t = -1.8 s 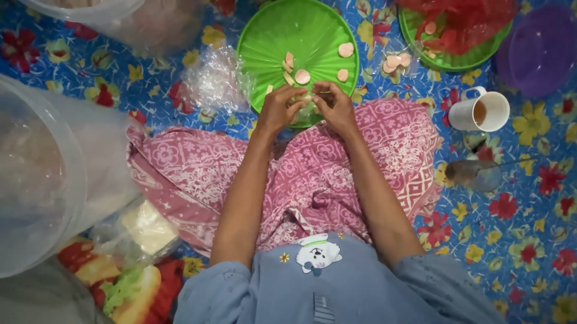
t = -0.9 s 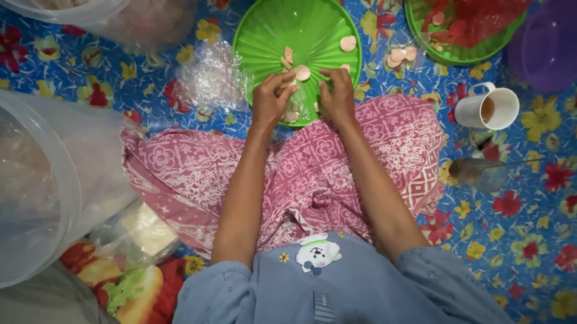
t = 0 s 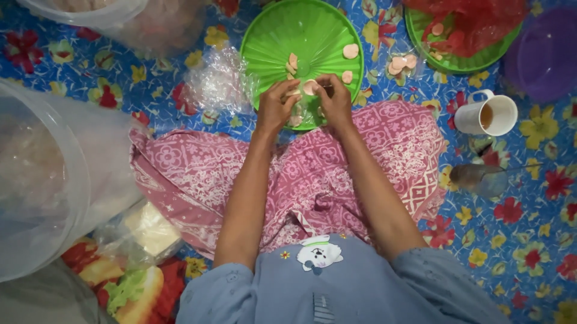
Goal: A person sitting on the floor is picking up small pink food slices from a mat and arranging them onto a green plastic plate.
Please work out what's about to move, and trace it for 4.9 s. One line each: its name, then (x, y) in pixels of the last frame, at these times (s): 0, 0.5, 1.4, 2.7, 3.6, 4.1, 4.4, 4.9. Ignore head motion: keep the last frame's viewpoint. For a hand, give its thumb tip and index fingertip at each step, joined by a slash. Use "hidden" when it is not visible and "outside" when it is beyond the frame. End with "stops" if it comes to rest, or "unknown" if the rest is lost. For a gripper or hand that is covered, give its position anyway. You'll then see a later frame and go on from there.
round pink food slice: (310, 87) (308, 97) (310, 99) (298, 105) (299, 104) (299, 107) stops
left hand: (299, 98)/(300, 83) (303, 107)/(304, 91) (301, 108)/(304, 88) (293, 88)/(284, 74) (294, 94)/(293, 90) (300, 97)/(299, 93) (303, 95)/(299, 90) (306, 101)/(304, 96)
right hand: (312, 88)/(316, 83) (312, 96)/(314, 90) (316, 96)/(317, 91) (301, 106)/(306, 96) (302, 107)/(309, 102) (305, 105)/(308, 101) (307, 105)/(312, 101) (308, 103)/(312, 96)

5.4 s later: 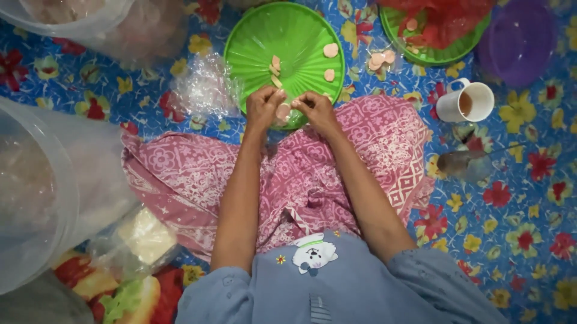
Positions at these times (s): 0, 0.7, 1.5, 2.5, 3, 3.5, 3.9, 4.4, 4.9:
small clear plastic bag: (285, 112) (371, 48) stops
round pink food slice: (283, 111) (369, 47) stops
left hand: (284, 95)/(285, 99) (249, 109)/(248, 98) (180, 205)/(175, 198) outside (108, 273)/(124, 266) (96, 202)/(115, 199) (142, 144)/(140, 149) (195, 101)/(196, 92) (201, 114)/(192, 98)
right hand: (292, 107)/(294, 104) (376, 77)/(385, 70) (350, 102)/(349, 94) (338, 123)/(335, 112) (331, 121)/(330, 112) (292, 185)/(288, 180) (296, 183)/(289, 178) (293, 171)/(287, 166) (296, 165)/(291, 164)

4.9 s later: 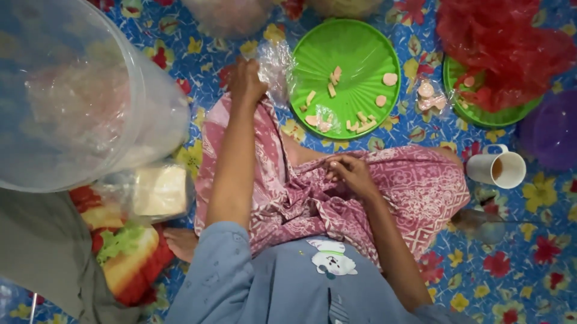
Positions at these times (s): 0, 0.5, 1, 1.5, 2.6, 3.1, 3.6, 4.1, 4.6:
left hand: (260, 87)/(258, 70) (278, 92)/(284, 84) (272, 71)/(271, 70) (275, 85)/(284, 71) (316, 117)/(321, 114) (294, 96)/(297, 86) (304, 111)/(305, 110) (301, 106)/(302, 107) (350, 135)/(354, 128)
right hand: (333, 165)/(328, 162) (332, 165)/(327, 162) (357, 139)/(355, 131) (357, 130)/(356, 122) (357, 128)/(355, 120) (357, 131)/(355, 122) (358, 130)/(356, 121) (346, 133)/(346, 125) (352, 125)/(353, 117)

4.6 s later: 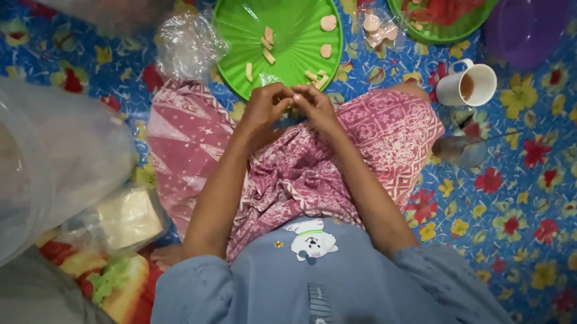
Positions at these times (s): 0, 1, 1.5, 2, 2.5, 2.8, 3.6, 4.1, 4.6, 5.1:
small clear plastic bag: (271, 81) (271, 81) (271, 81) (271, 81) (271, 81) (280, 87) (245, 59) (267, 67) (286, 90) (272, 95)
left hand: (295, 107)/(297, 99) (260, 91)/(264, 87) (257, 86)/(261, 84) (267, 96)/(263, 79) (267, 94)/(265, 88) (274, 92)/(267, 70) (235, 64)/(231, 48) (256, 74)/(255, 55) (274, 91)/(273, 86) (254, 78)/(253, 77)
right hand: (296, 95)/(295, 85) (364, 61)/(363, 56) (369, 51)/(371, 39) (298, 97)/(294, 87) (296, 102)/(293, 91) (296, 105)/(292, 95) (279, 89)/(275, 86) (301, 81)/(299, 69) (284, 94)/(289, 91) (288, 100)/(293, 91)

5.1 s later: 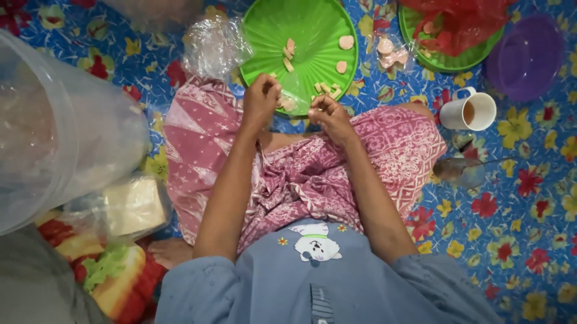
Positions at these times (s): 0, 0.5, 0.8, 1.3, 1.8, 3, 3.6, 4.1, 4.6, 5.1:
small clear plastic bag: (293, 105) (287, 118) (295, 116) (305, 107) (314, 93) (307, 94) (309, 92) (306, 105) stops
left hand: (278, 87)/(277, 87) (281, 95)/(280, 94) (292, 100)/(292, 96) (294, 111)/(295, 100) (283, 99)/(289, 94) (293, 87)/(292, 85) (281, 78)/(276, 63) (304, 102)/(301, 101) (304, 101)/(302, 101) (304, 103)/(298, 105)
right hand: (308, 112)/(314, 104) (300, 126)/(302, 117) (308, 109)/(306, 101) (319, 101)/(322, 97) (332, 93)/(334, 94) (315, 99)/(316, 95) (320, 97)/(320, 94) (305, 105)/(309, 103) (309, 106)/(313, 105) (311, 105)/(307, 105)

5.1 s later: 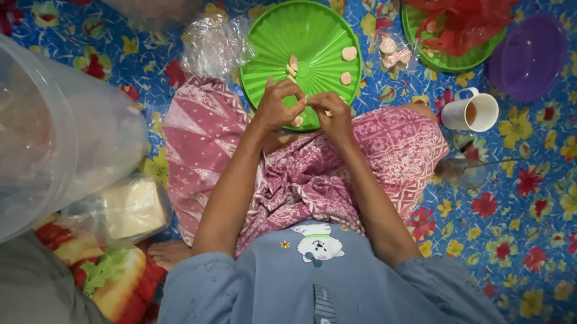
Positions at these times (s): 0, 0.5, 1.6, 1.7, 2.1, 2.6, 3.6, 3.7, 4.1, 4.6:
small clear plastic bag: (308, 104) (310, 98) (296, 80) (296, 80) (302, 90) (302, 99) (303, 104) (301, 105) (296, 90) (285, 77)
round pink food slice: (349, 53) (349, 53) (355, 54) (355, 55) (319, 94) (313, 98) (305, 100) (300, 101) (292, 87) (277, 82)
left hand: (306, 102)/(299, 104) (300, 103)/(299, 88) (290, 85)/(287, 74) (290, 86)/(287, 75) (293, 96)/(292, 82) (295, 101)/(298, 90) (301, 107)/(304, 93) (300, 106)/(304, 93) (293, 93)/(294, 80) (280, 84)/(277, 72)
right hand: (313, 104)/(308, 104) (321, 111)/(314, 106) (351, 61)/(351, 53) (352, 62)/(352, 53) (321, 97)/(325, 87) (316, 98)/(320, 89) (312, 104)/(314, 96) (309, 107)/(312, 100) (308, 107)/(309, 97) (285, 121)/(287, 118)

